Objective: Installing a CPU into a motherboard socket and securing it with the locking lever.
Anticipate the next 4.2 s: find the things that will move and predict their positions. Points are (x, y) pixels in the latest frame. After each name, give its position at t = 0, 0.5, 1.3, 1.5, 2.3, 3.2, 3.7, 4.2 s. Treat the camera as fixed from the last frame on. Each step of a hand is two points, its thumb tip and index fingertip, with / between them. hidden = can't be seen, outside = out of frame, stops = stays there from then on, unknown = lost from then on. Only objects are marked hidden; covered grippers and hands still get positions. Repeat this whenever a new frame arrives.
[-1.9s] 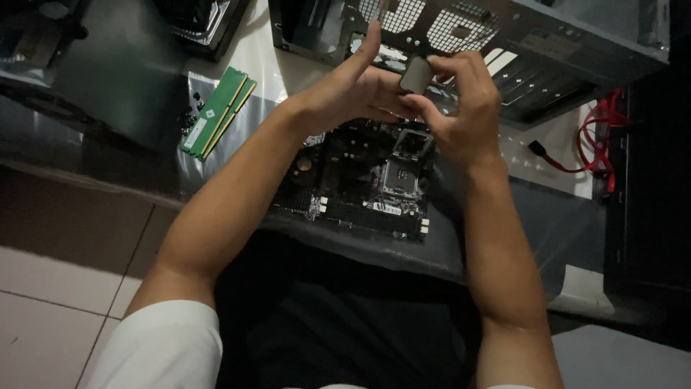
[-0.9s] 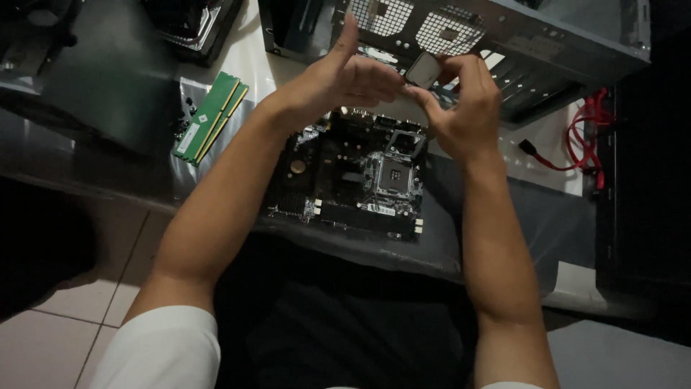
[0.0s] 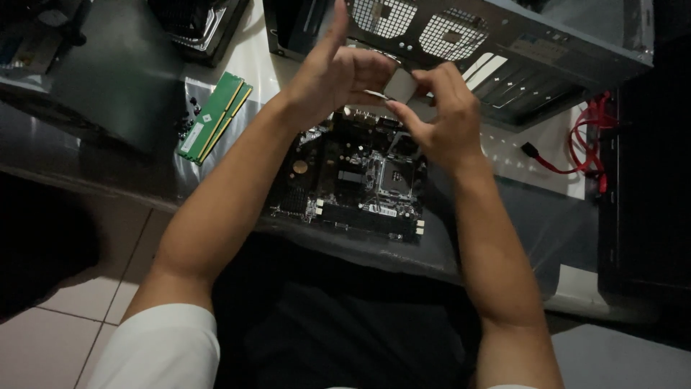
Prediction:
square silver CPU chip: (401, 85) (402, 81) (395, 84) (395, 83) (411, 74) (411, 77) (403, 82) (412, 71)
left hand: (330, 17)/(402, 79) (340, 22)/(407, 66) (347, 27)/(418, 91) (345, 24)/(424, 78) (350, 33)/(420, 90) (332, 18)/(402, 91) (344, 26)/(412, 75) (353, 31)/(396, 87)
right hand: (392, 98)/(414, 78) (395, 96)/(416, 67) (387, 97)/(403, 66) (387, 97)/(400, 64) (391, 93)/(428, 64) (402, 92)/(426, 70) (396, 97)/(414, 66) (405, 88)/(426, 55)

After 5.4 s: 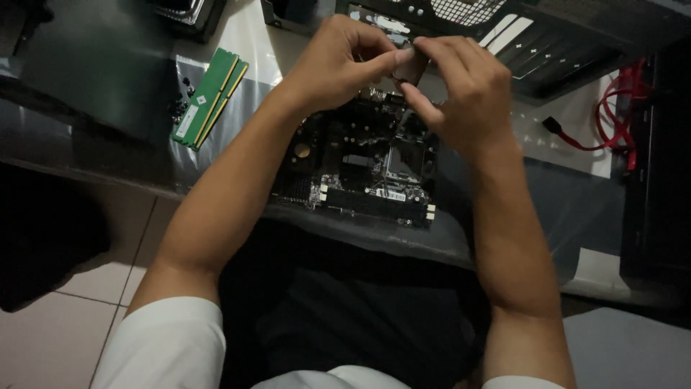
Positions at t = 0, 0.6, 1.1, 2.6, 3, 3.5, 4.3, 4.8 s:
square silver CPU chip: (410, 66) (417, 63) (426, 56) (426, 65) (427, 60) (429, 58) (417, 138) (416, 140)
grey metal power supply unit: (86, 54) (86, 54) (86, 54) (110, 74) (94, 74) (73, 48) stops
left hand: (405, 59)/(400, 71) (403, 67)/(402, 63) (382, 54)/(372, 46) (196, 131)/(81, 96) (180, 127)/(47, 90) (153, 74)/outside (28, 28)/outside outside/(10, 68)
right hand: (409, 83)/(420, 39) (411, 85)/(420, 39) (421, 78)/(439, 37) (419, 85)/(431, 57) (422, 85)/(438, 51) (422, 79)/(435, 51) (421, 159)/(424, 123) (418, 163)/(423, 128)

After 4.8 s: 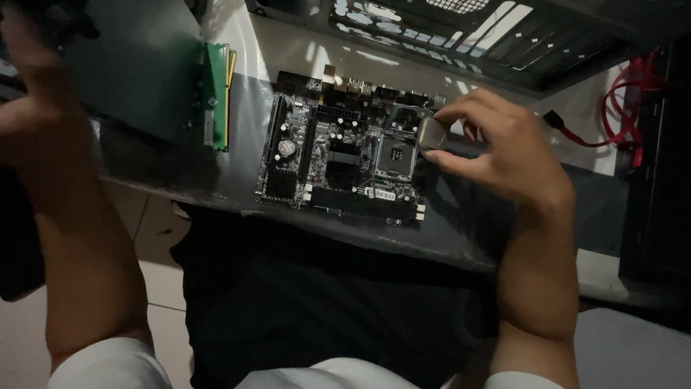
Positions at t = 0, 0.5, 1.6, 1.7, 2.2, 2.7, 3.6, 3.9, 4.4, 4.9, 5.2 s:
square silver CPU chip: (431, 133) (431, 152) (442, 146) (440, 147) (425, 165) (409, 172) (408, 185) (432, 164) (417, 165) (424, 162) (427, 163)
left hand: (25, 41)/(36, 66) (320, 141)/(307, 99) (403, 106)/(393, 66) (402, 108)/(391, 67) (400, 104)/(392, 65) (399, 98)/(390, 62) (400, 103)/(388, 61) (399, 100)/(389, 60) stops
right hand: (432, 155)/(437, 120) (438, 177)/(430, 135) (453, 171)/(437, 130) (453, 174)/(436, 134) (445, 188)/(419, 144) (428, 201)/(406, 159) (424, 212)/(397, 167) (448, 194)/(422, 148) (432, 192)/(411, 150) (436, 190)/(414, 144) (440, 191)/(418, 146)

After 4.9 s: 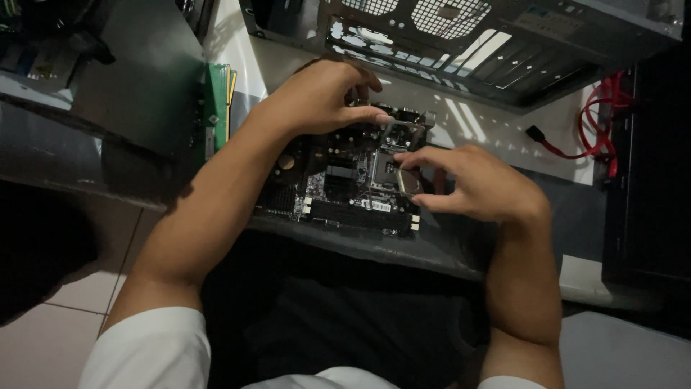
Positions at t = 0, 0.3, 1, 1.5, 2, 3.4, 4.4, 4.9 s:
square silver CPU chip: (409, 182) (412, 182) (413, 190) (413, 201) (421, 179) (447, 111) (407, 167) (400, 171)
left hand: (385, 124)/(376, 89) (385, 123)/(375, 89) (387, 126)/(375, 90) (387, 126)/(374, 91) (386, 127)/(374, 91) (369, 95)/(366, 93) (375, 107)/(369, 84) (377, 106)/(370, 87)
right hand: (421, 207)/(400, 165) (425, 208)/(403, 167) (427, 216)/(407, 178) (428, 224)/(404, 187) (438, 207)/(415, 169) (444, 131)/(456, 92) (414, 189)/(408, 153) (407, 193)/(401, 159)

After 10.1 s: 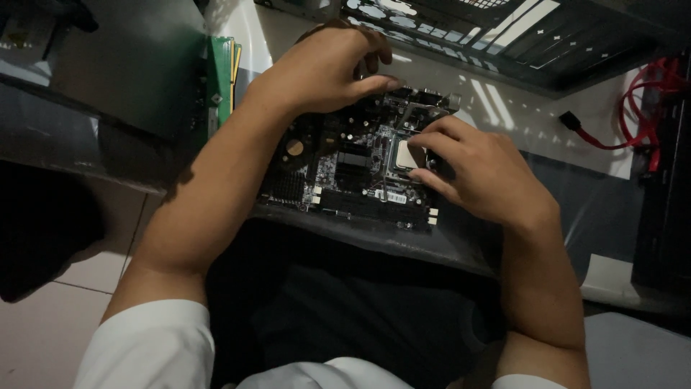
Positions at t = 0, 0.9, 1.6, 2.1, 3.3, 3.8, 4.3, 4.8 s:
left hand: (392, 87)/(385, 62) (392, 87)/(384, 62) (392, 87)/(383, 61) (391, 88)/(384, 60) (391, 144)/(399, 51) (403, 159)/(400, 57) (402, 162)/(379, 84) (400, 153)/(399, 58)
right hand: (418, 176)/(414, 146) (417, 174)/(413, 148) (417, 174)/(413, 145) (416, 173)/(413, 146) (416, 173)/(412, 147) (416, 170)/(405, 144) (414, 170)/(408, 145) (428, 156)/(426, 136)

